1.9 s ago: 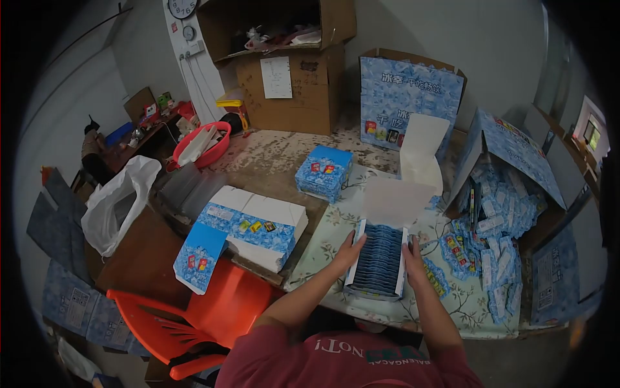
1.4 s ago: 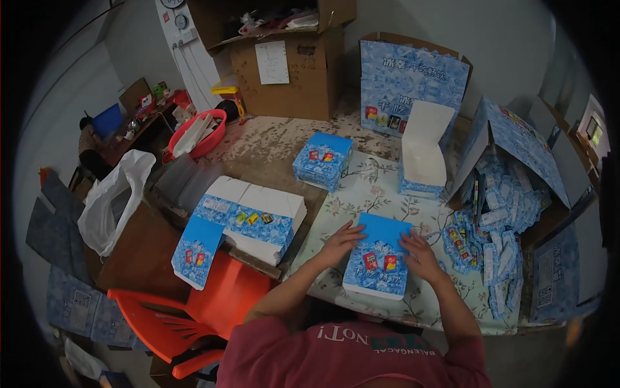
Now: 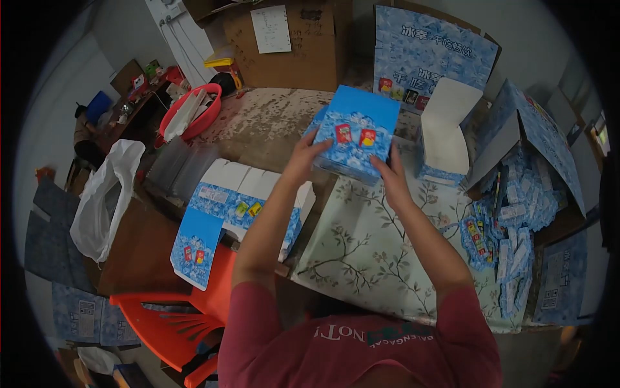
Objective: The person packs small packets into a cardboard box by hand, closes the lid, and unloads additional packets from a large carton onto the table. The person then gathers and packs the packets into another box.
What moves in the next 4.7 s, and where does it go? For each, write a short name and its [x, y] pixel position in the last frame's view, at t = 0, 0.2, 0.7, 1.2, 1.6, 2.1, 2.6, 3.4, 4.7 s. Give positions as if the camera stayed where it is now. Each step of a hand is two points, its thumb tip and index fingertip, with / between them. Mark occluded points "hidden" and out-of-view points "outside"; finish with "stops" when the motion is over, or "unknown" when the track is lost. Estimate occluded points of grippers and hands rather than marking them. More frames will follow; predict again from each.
blue printed cardboard box: [356, 136] [333, 122] [342, 119] [342, 111] stops
blue cardboard box with white interior: [444, 150] [444, 150] [444, 150] [414, 222] [381, 219] [371, 215] stops
bunch of small blue packets: hidden hidden hidden [501, 189] [501, 189] [501, 191] [430, 267] [422, 262] [428, 286]
left hand: [330, 141]/[328, 129] [309, 118]/[304, 116] [323, 114]/[324, 120] [403, 265]/[416, 242] [360, 260]/[364, 250] [430, 286]/[442, 275] [436, 270]/[431, 259] [408, 281]/[415, 252] [410, 289]/[415, 280]
right hand: [374, 156]/[388, 137] [341, 133]/[357, 123] [380, 137]/[388, 129] [408, 264]/[405, 256] [470, 253]/[481, 241] [503, 195]/[511, 190] [424, 290]/[434, 274] [449, 267]/[456, 260] [495, 264]/[495, 259]

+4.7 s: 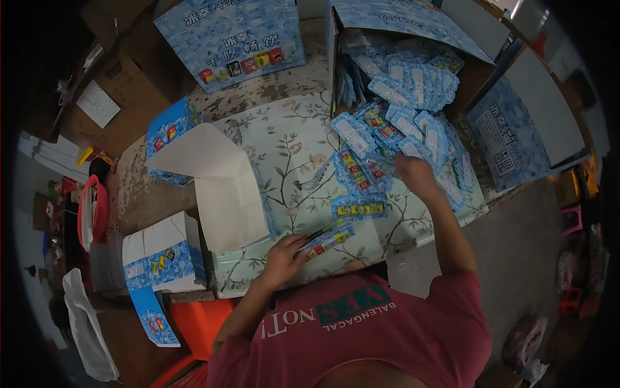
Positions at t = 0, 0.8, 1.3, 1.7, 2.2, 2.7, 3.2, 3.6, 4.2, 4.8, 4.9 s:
blue cardboard box with white interior: [232, 209] [232, 209] [232, 209] [232, 209] [232, 209] [232, 209] [232, 209] [232, 209] [238, 197] stops
bunch of small blue packets: [325, 240] [303, 225] [315, 221] [315, 226] [308, 236] [305, 243] [310, 241] [310, 228] [233, 223] [254, 227] [253, 228]
left hand: [308, 252]/[309, 240] [297, 248]/[291, 239] [315, 247]/[310, 223] [313, 248]/[301, 214] [295, 267]/[290, 231] [296, 263]/[271, 235] [320, 255]/[285, 221] [306, 248]/[280, 217] [207, 227]/[211, 220] [217, 226]/[218, 218] [216, 225]/[217, 218]
right hand: [400, 170]/[397, 164] [355, 171]/[357, 155] [340, 165]/[348, 149] [372, 169]/[376, 163] [355, 218]/[362, 198] [309, 241]/[313, 225] [326, 257]/[313, 223] [329, 243]/[321, 207] [250, 226]/[230, 201] [233, 229]/[249, 212] [232, 231]/[249, 214]

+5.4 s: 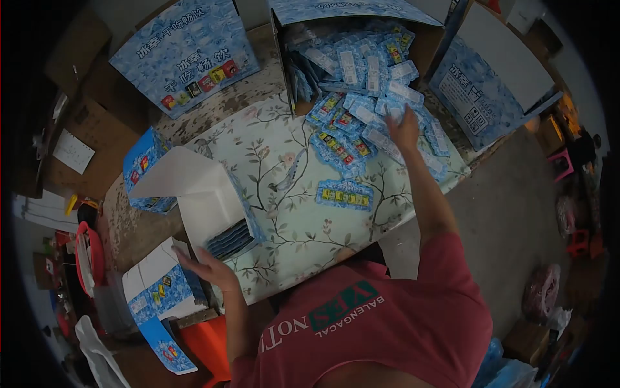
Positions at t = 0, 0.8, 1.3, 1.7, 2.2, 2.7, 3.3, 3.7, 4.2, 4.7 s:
bunch of small blue packets: hidden [318, 213] [308, 220] [288, 216] [289, 202] [290, 194] [296, 189] [298, 191] [294, 207] [205, 210]
left hand: [199, 247]/[183, 242] [310, 231]/[300, 211] [297, 225]/[289, 219] [282, 225]/[279, 224] [295, 217]/[286, 206] [296, 212]/[277, 196] [299, 206]/[278, 186] [308, 215]/[282, 190] [290, 225]/[265, 203] [227, 240]/[218, 234]
right hand: [387, 117]/[404, 104] [365, 147]/[367, 132] [358, 179]/[361, 172] [327, 153]/[330, 135] [293, 199]/[302, 194] [325, 150]/[331, 137] [337, 144]/[348, 141] [312, 187]/[310, 172] [315, 214]/[301, 191] [220, 222]/[216, 195]

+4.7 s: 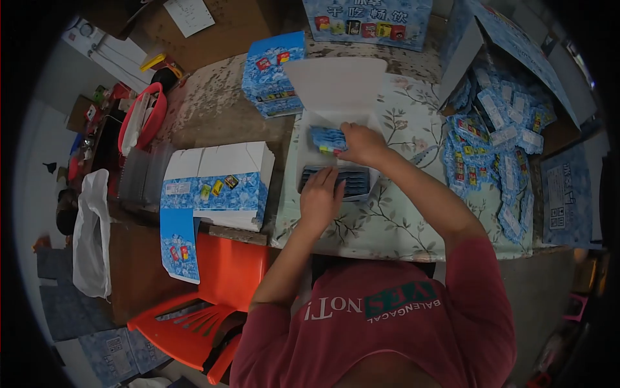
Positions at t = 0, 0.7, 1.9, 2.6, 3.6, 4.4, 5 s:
bunch of small blue packets: [328, 140] [339, 154] stops
bunch of small blue packets: hidden hidden [450, 151] [456, 172] [415, 203] [413, 191] [419, 197]
left hand: [341, 182]/[335, 170] [350, 185]/[347, 170] [434, 183]/[435, 159] [433, 176]/[428, 158] [410, 207]/[389, 174] [402, 202]/[390, 183] [392, 157]/[386, 155]
right hand: [338, 160]/[347, 133] [405, 123]/[408, 104] [461, 85]/[471, 81] [486, 144]/[494, 137] [431, 172]/[433, 170] [413, 212]/[427, 181] [421, 235]/[432, 197]

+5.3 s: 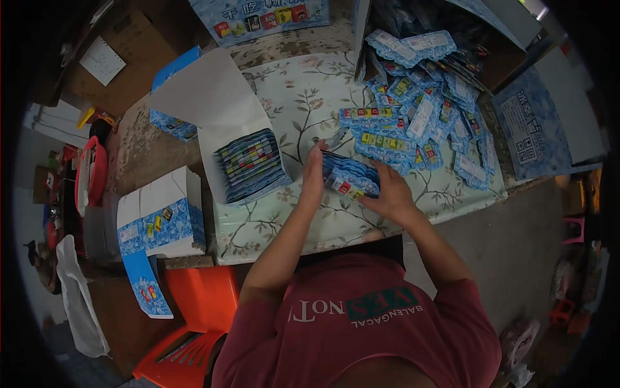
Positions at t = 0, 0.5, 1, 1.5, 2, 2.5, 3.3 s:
blue cardboard box with white interior: [244, 159] [244, 159] [245, 158] [267, 184] [261, 185] [275, 183] [293, 180]
bunch of small blue packets: [254, 182] [254, 182] [255, 182] [264, 214] stops
bunch of small blue packets: [246, 155] [246, 155] [253, 156] [275, 181] [263, 188] stops
bunch of small blue packets: [350, 176] [360, 177] [314, 133] [231, 137] [233, 160] [267, 160] [267, 160]
left hand: [319, 152]/[322, 141] [358, 196]/[342, 141] [263, 140]/[242, 152] [282, 184]/[261, 173] [229, 170]/[218, 165] [237, 180]/[235, 193] [250, 170]/[245, 185]
right hand: [363, 202]/[373, 164] [373, 200]/[374, 161] [336, 166]/[346, 121] [265, 152]/[260, 114] [264, 159]/[263, 149] [302, 173]/[315, 177] [328, 157]/[340, 161]

